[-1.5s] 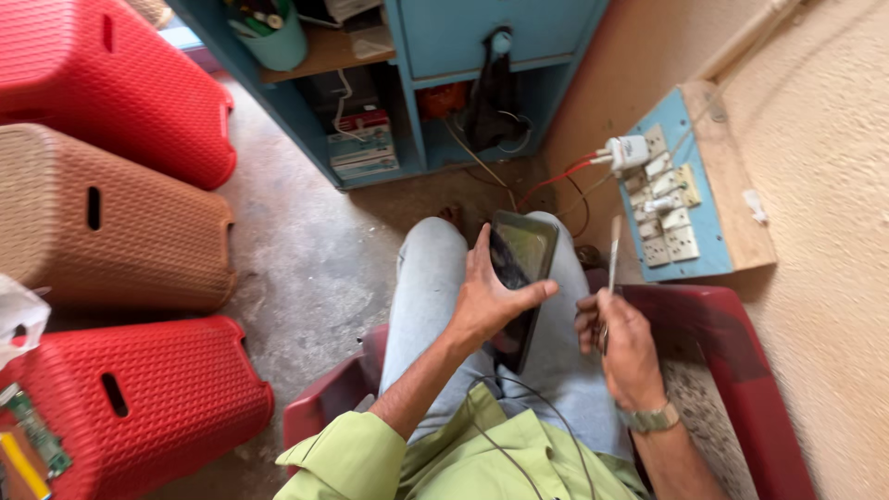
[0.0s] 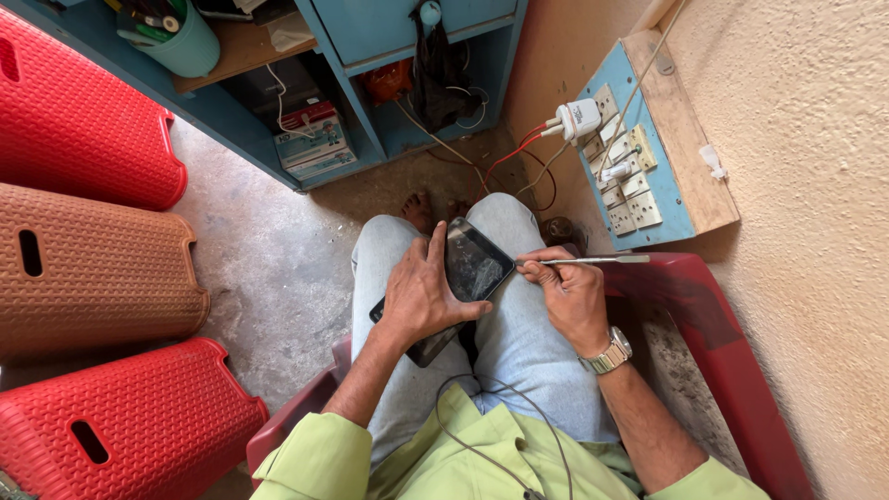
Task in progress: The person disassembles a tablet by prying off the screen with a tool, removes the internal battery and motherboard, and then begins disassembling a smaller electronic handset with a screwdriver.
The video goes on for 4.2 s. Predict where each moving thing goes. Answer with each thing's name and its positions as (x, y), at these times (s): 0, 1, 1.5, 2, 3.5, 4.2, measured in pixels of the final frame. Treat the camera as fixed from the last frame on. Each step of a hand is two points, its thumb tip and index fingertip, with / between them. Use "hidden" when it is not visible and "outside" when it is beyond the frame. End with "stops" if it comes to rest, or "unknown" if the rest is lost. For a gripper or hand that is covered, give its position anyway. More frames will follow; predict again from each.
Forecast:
black tablet body with screen, battery and motherboard: (447, 289) (469, 290) (468, 289) (471, 293) (487, 279) (486, 267)
thin metal pry tool: (583, 260) (595, 260) (594, 251) (594, 259) (569, 313) (581, 286)
left hand: (486, 312)/(435, 222) (507, 294)/(441, 229) (507, 296)/(441, 230) (511, 295)/(441, 225) (524, 266)/(449, 206) (519, 244)/(446, 200)
right hand: (526, 262)/(522, 259) (534, 247)/(536, 242) (535, 248)/(534, 247) (536, 256)/(532, 255) (514, 303)/(517, 294) (517, 285)/(515, 282)

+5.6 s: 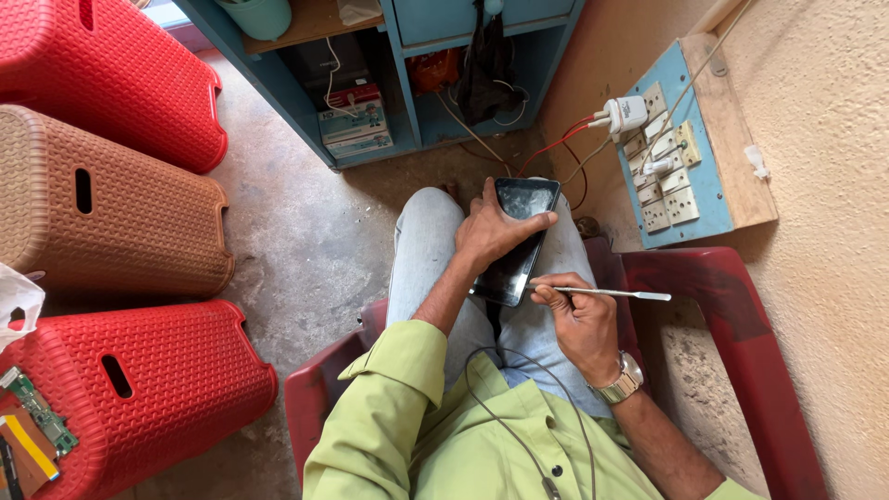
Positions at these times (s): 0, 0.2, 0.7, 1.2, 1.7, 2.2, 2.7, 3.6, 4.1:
black tablet body with screen, battery and motherboard: (514, 243) (515, 244) (514, 239) (516, 238) (507, 244) (504, 242) (497, 246) (486, 260) (486, 251)
thin metal pry tool: (599, 292) (586, 294) (600, 316) (643, 261) (622, 245) (653, 275) (639, 268) (596, 263) (625, 256)
left hand: (551, 222)/(482, 180) (552, 225)/(482, 176) (551, 214)/(477, 183) (539, 249)/(447, 201) (504, 312)/(562, 246) (502, 312)/(560, 244) (502, 311)/(557, 244) (536, 309)/(524, 218) (540, 293)/(519, 209)
right hand: (538, 288)/(536, 283) (534, 293)/(535, 285) (540, 300)/(539, 293) (587, 265)/(579, 265) (585, 251)/(574, 256) (597, 264)/(587, 264) (582, 262)/(578, 265) (556, 255)/(557, 258) (573, 252)/(562, 252)

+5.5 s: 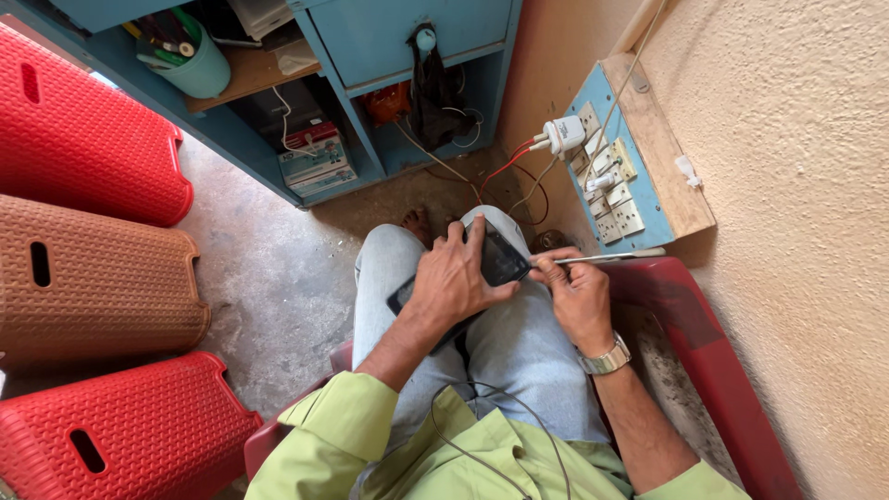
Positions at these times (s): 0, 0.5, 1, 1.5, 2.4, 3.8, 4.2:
black tablet body with screen, battery and motherboard: (461, 282) (472, 287) (482, 289) stops
thin metal pry tool: (597, 258) (593, 259) (600, 260) (589, 250) (589, 272) (572, 253) (577, 263)
left hand: (514, 290)/(473, 214) (523, 275)/(481, 216) (524, 264)/(475, 219) (522, 266)/(470, 211) (531, 243)/(478, 224) (523, 234)/(470, 215) (521, 235)/(470, 217)
right hand: (542, 259)/(536, 260) (539, 249)/(540, 251) (546, 246)/(542, 246) (534, 251)/(534, 253) (534, 266)/(535, 266) (526, 255)/(528, 256) (522, 269)/(526, 269)

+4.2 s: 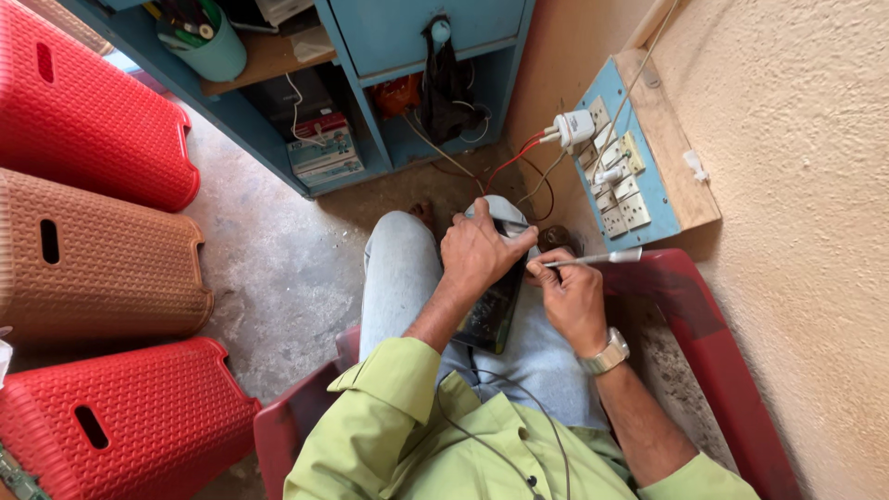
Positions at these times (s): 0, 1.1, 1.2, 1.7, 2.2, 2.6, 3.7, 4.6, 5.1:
black tablet body with screen, battery and motherboard: (492, 285) (491, 285) (490, 284) (490, 284) (482, 282) (483, 282) (487, 282) (487, 279) (490, 262)
thin metal pry tool: (586, 260) (563, 275) (563, 282) (553, 326) (576, 314) (579, 296) (581, 312) (570, 345) (599, 334)
left hand: (531, 231)/(480, 211) (534, 232)/(478, 210) (532, 231)/(479, 211) (529, 255)/(474, 211) (511, 268)/(470, 207) (512, 267)/(470, 209) (516, 268)/(472, 208) (512, 263)/(464, 204) (509, 234)/(454, 195)
right hand: (531, 264)/(535, 264) (522, 283)/(526, 286) (524, 285)/(522, 287) (522, 305)/(526, 298) (523, 296)/(522, 286) (522, 292)/(520, 287) (527, 308)/(526, 305) (517, 333)/(518, 325) (542, 317)/(542, 308)

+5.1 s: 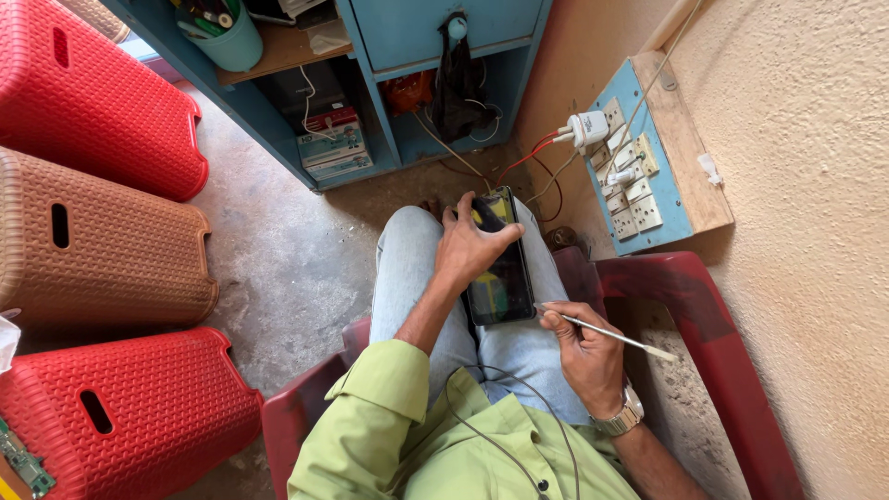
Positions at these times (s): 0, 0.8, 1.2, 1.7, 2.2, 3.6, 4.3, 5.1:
black tablet body with screen, battery and motherboard: (497, 258) (492, 257) (491, 277) (491, 281) (482, 275) (450, 239) (393, 259) (483, 319)
black tablet back cover: hidden hidden hidden (508, 315) (509, 299) (499, 288) (512, 268) (533, 226)
thin metal pry tool: (606, 332) (594, 322) (579, 304) (580, 295) (586, 298) (590, 306) (614, 292) (658, 282)
left hand: (518, 231)/(463, 191) (511, 230)/(462, 189) (525, 268)/(484, 194) (526, 274)/(494, 203) (524, 303)/(514, 218) (449, 231)/(463, 216) (382, 248)/(392, 213) (491, 305)/(503, 268)
right hand: (549, 314)/(549, 305) (536, 321)/(532, 319) (538, 266)/(529, 255) (540, 261)/(527, 250) (536, 274)/(528, 259) (548, 291)/(545, 269) (571, 273)/(562, 254) (603, 247)/(599, 226)

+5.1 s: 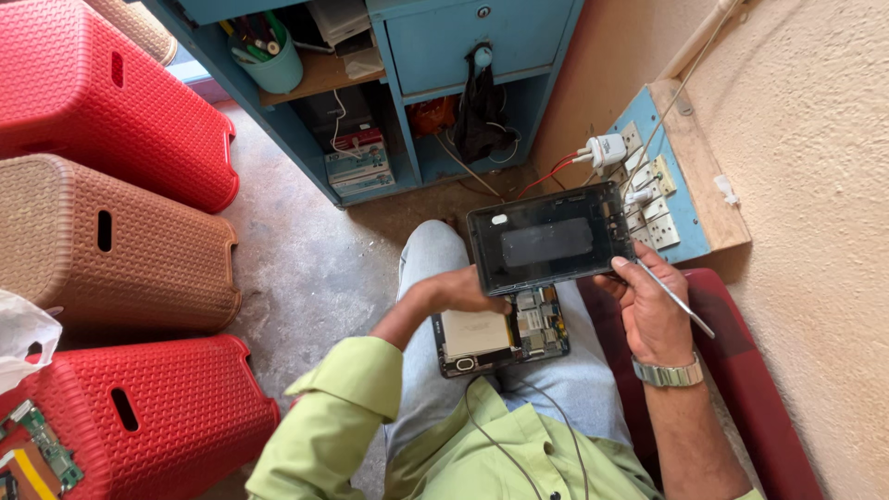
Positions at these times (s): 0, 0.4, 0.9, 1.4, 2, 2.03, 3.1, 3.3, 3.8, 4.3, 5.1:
black tablet back cover: (550, 239) (542, 235) (515, 249) (513, 248) (538, 233) (538, 234) (527, 236) (512, 252) (502, 268) (500, 272) (504, 275)
thin metal pry tool: (672, 296) (658, 292) (629, 306) (633, 299) (666, 297) (669, 298) (641, 281) (639, 275) (636, 286) stops
left hand: (507, 315)/(518, 280) (424, 230)/(432, 218) (502, 235)/(508, 210) (434, 207)/(426, 205) (367, 148)/(370, 140) (349, 115)/(353, 115) (466, 256)/(474, 225) (438, 276)/(455, 241) (423, 296)/(436, 267) (427, 301)/(427, 293) (432, 296)/(428, 291)
right hand: (619, 261)/(615, 241) (605, 259)/(602, 243) (574, 272)/(564, 249) (581, 266)/(575, 255) (608, 252)/(601, 240) (609, 254)/(602, 242) (594, 243)/(591, 228) (597, 245)/(591, 223) (581, 260)/(581, 228) (578, 262)/(579, 230) (581, 262)/(576, 236)

